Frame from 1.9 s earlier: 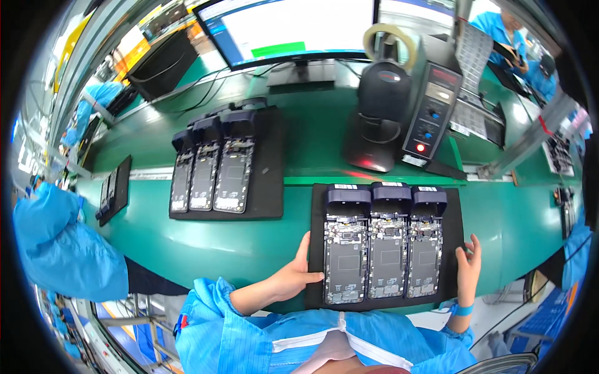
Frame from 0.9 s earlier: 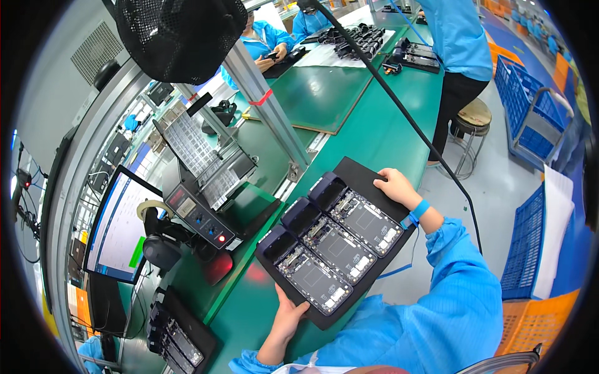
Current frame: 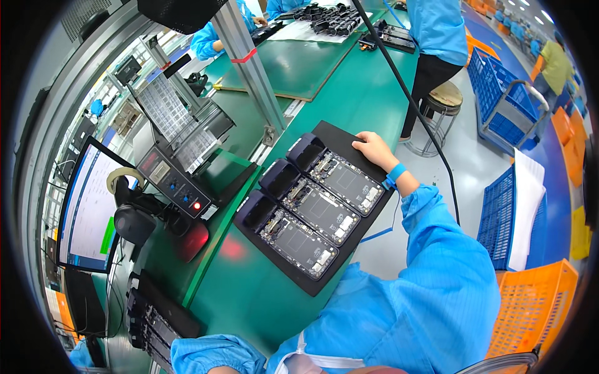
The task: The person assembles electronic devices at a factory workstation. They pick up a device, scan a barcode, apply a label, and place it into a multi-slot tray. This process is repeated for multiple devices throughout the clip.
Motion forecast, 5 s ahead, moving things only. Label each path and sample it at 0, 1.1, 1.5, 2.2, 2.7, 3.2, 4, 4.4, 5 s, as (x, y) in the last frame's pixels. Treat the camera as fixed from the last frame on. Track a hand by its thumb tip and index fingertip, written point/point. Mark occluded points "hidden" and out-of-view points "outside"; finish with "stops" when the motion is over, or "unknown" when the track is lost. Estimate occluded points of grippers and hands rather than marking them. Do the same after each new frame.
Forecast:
black tray with three devices: (314, 208) (322, 208) (373, 131) (281, 72) hidden hidden hidden (238, 52) (238, 52)
black foam tray: (130, 367) (130, 367) (130, 367) (130, 367) (130, 367) (130, 367) (176, 358) (173, 353) (235, 318)
open purple electronic device: hidden hidden hidden hidden outside outside outside outside (211, 349)
open purple electronic device: hidden hidden hidden hidden outside outside (159, 371) (161, 363) (219, 329)
open purple electronic device: hidden hidden hidden hidden (153, 373) (153, 373) (173, 348) (170, 341) (238, 292)
right hand: (354, 144)/(356, 139) (361, 150)/(358, 147) (430, 117)/(424, 110) (313, 61)/(329, 62) (279, 222)/(278, 216) (183, 305)/(189, 307) (191, 350)/(186, 334) (183, 349)/(176, 333) (297, 260)/(277, 240)

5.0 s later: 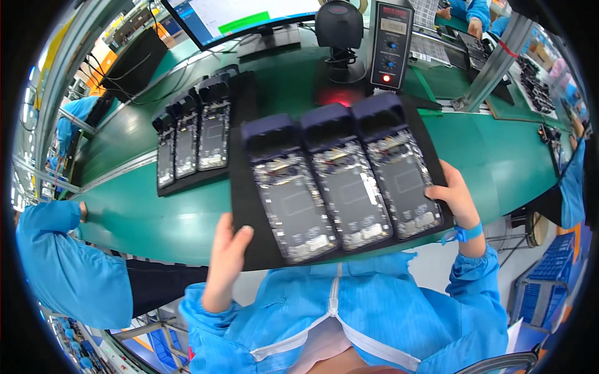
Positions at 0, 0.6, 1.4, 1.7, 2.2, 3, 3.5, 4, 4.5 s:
black foam tray: (337, 185) (369, 175) (370, 183) (366, 180) stops
open purple electronic device: (288, 192) (334, 184) (331, 183) (331, 183) (332, 183) (287, 76) (279, 138) (318, 152) (303, 163)
open purple electronic device: (346, 180) (382, 167) (380, 175) stops
open purple electronic device: (399, 166) (421, 156) stops
small white barcode label: hidden hidden hidden hidden hidden (412, 64) (353, 64) (279, 59) (283, 103)
left hand: (250, 230)/(247, 209) (323, 222)/(306, 184) (349, 276)/(361, 264) (294, 266)/(313, 247) (326, 190)/(320, 172) (302, 78)/(308, 75) (307, 156)/(297, 139) (323, 178)/(320, 163) (313, 188)/(291, 156)
right hand: (428, 192)/(421, 164) (418, 233)/(434, 188) (411, 238)/(436, 187) (432, 213)/(447, 159) (430, 59)/(425, 69) (415, 62)/(411, 77) (357, 139)/(364, 104) (330, 153)/(338, 126) (397, 83)/(398, 80)

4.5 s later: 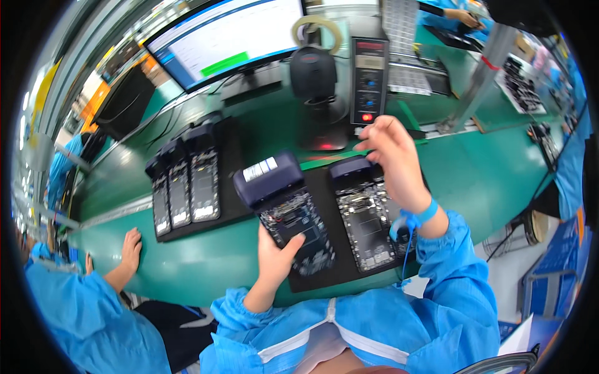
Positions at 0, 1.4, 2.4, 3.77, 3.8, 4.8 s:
open purple electronic device: (288, 215) (302, 245) stops
open purple electronic device: (363, 217) (289, 164) (350, 213) (353, 222) stops
open purple electronic device: (401, 220) (401, 220) hidden (328, 205) (319, 207) (295, 193)
small white barcode label: (260, 169) hidden (285, 176) stops
small white barcode label: hidden (335, 105) (365, 221) hidden hidden hidden
small white barcode label: hidden hidden hidden (403, 91) (403, 90) (377, 184)
left hand: (301, 236)/(277, 207) (295, 170)/(300, 157) (358, 224)/(350, 195) (345, 228)/(347, 206) (337, 228)/(339, 206) (326, 198)/(315, 164)
right hand: (371, 131)/(373, 126) (352, 102)/(347, 109) (360, 226)/(376, 178) (413, 88)/(409, 93) (414, 88)/(410, 93) (362, 211)/(372, 168)

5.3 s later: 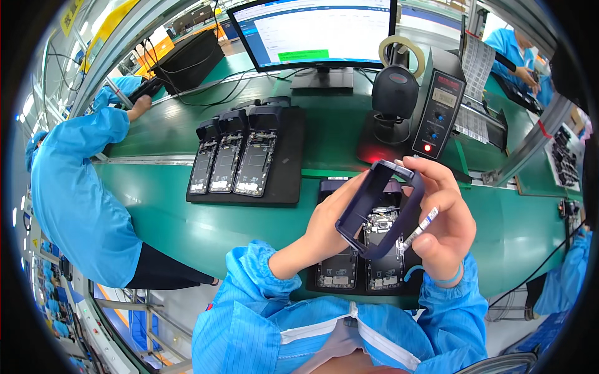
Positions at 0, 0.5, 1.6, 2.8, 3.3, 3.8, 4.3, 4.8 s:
open purple electronic device: (379, 210) (383, 228) (151, 189) (146, 199) (397, 218) (430, 231) stops
small white barcode label: (419, 230) (393, 250) hidden hidden hidden (428, 177) (431, 184) (434, 185)
left hand: (368, 218)/(371, 174) (369, 223)/(363, 178) (139, 199)/(147, 176) (138, 202)/(145, 176) (388, 227)/(399, 204) (415, 232)/(406, 206) (330, 276)/(319, 243) (333, 278)/(322, 245)
right hand: (407, 251)/(420, 214) (403, 259)/(433, 196) outside unknown

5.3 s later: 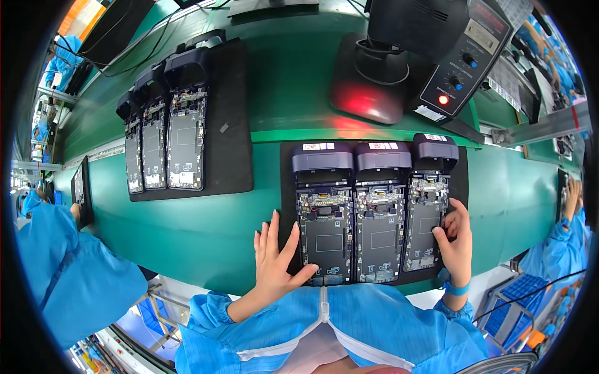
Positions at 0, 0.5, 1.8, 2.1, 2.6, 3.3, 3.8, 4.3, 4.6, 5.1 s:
black foam tray: (376, 215) (378, 214) (475, 219) (491, 201) (532, 198) (525, 203) stops
black foam tray: (81, 193) (81, 193) (81, 193) (81, 193) (81, 193) (137, 152) (119, 168) (252, 227) (259, 206) (259, 206)
open purple electronic device: (325, 215) (325, 215) (442, 223) (468, 207) hidden hidden hidden (519, 203) stops
open purple electronic device: (380, 213) (380, 213) (478, 229) (496, 208) hidden hidden hidden (531, 203) stops
open purple electronic device: (428, 206) (427, 206) (507, 238) (522, 215) hidden hidden hidden (541, 206) stops
open purple electronic device: hidden hidden hidden hidden hidden (103, 160) (91, 173) (214, 211) (218, 203) (221, 203)
open purple electronic device: hidden hidden hidden hidden hidden (108, 158) (99, 175) (234, 229) (241, 211) (241, 211)
small white barcode label: (318, 147) (318, 147) (452, 169) hidden hidden hidden hidden hidden hidden hidden
small white barcode label: (383, 146) (383, 146) (491, 176) hidden hidden hidden hidden hidden hidden hidden
small white barcode label: (435, 137) (429, 140) (514, 161) hidden hidden hidden hidden hidden hidden hidden
left hand: (316, 266)/(297, 227) (296, 266)/(285, 221) (388, 224)/(402, 195) (263, 212)/(281, 203) (130, 225)/(127, 211) (101, 167)/(98, 166) (81, 182)/(83, 177) (188, 227)/(184, 206) (196, 224)/(179, 194) (219, 231)/(223, 207)
right hand: (437, 231)/(452, 200) (435, 236)/(449, 204) (410, 228)/(431, 209) (436, 223)/(447, 207) (508, 172)/(512, 163) (159, 187)/(167, 162) (154, 186)/(163, 180) (369, 246)/(370, 228) (375, 220)/(386, 196) (386, 104)/(395, 89)

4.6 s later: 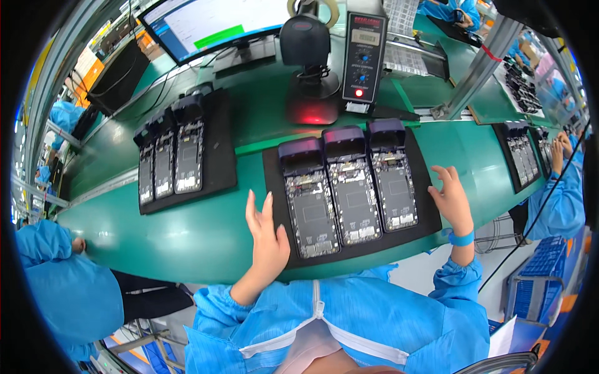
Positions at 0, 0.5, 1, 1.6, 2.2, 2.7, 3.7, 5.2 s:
open purple electronic device: (308, 200) (309, 201) (251, 194) (243, 102) (294, 174) (284, 182) stops
open purple electronic device: (352, 187) (352, 187) (352, 187) (352, 187) (352, 187) (352, 187) (351, 192) (339, 148)
small white barcode label: hidden hidden (324, 97) (360, 108) (295, 165) (285, 174) (271, 137) (271, 137)
small white barcode label: hidden hidden hidden hidden hidden hidden (382, 82) (351, 133)
left hand: (280, 229)/(268, 195) (311, 227)/(309, 207) (265, 211)/(273, 185) (267, 106)/(263, 97) (289, 199)/(286, 169) (295, 214)/(273, 179) (356, 208)/(353, 186) (340, 180)/(342, 163)
right hand: (430, 190)/(432, 168) (422, 104)/(421, 97) (342, 87)/(336, 91) (361, 83)/(360, 95) (291, 187)/(299, 159) (369, 97)/(373, 93) (389, 66)/(385, 77) (344, 140)/(353, 120)

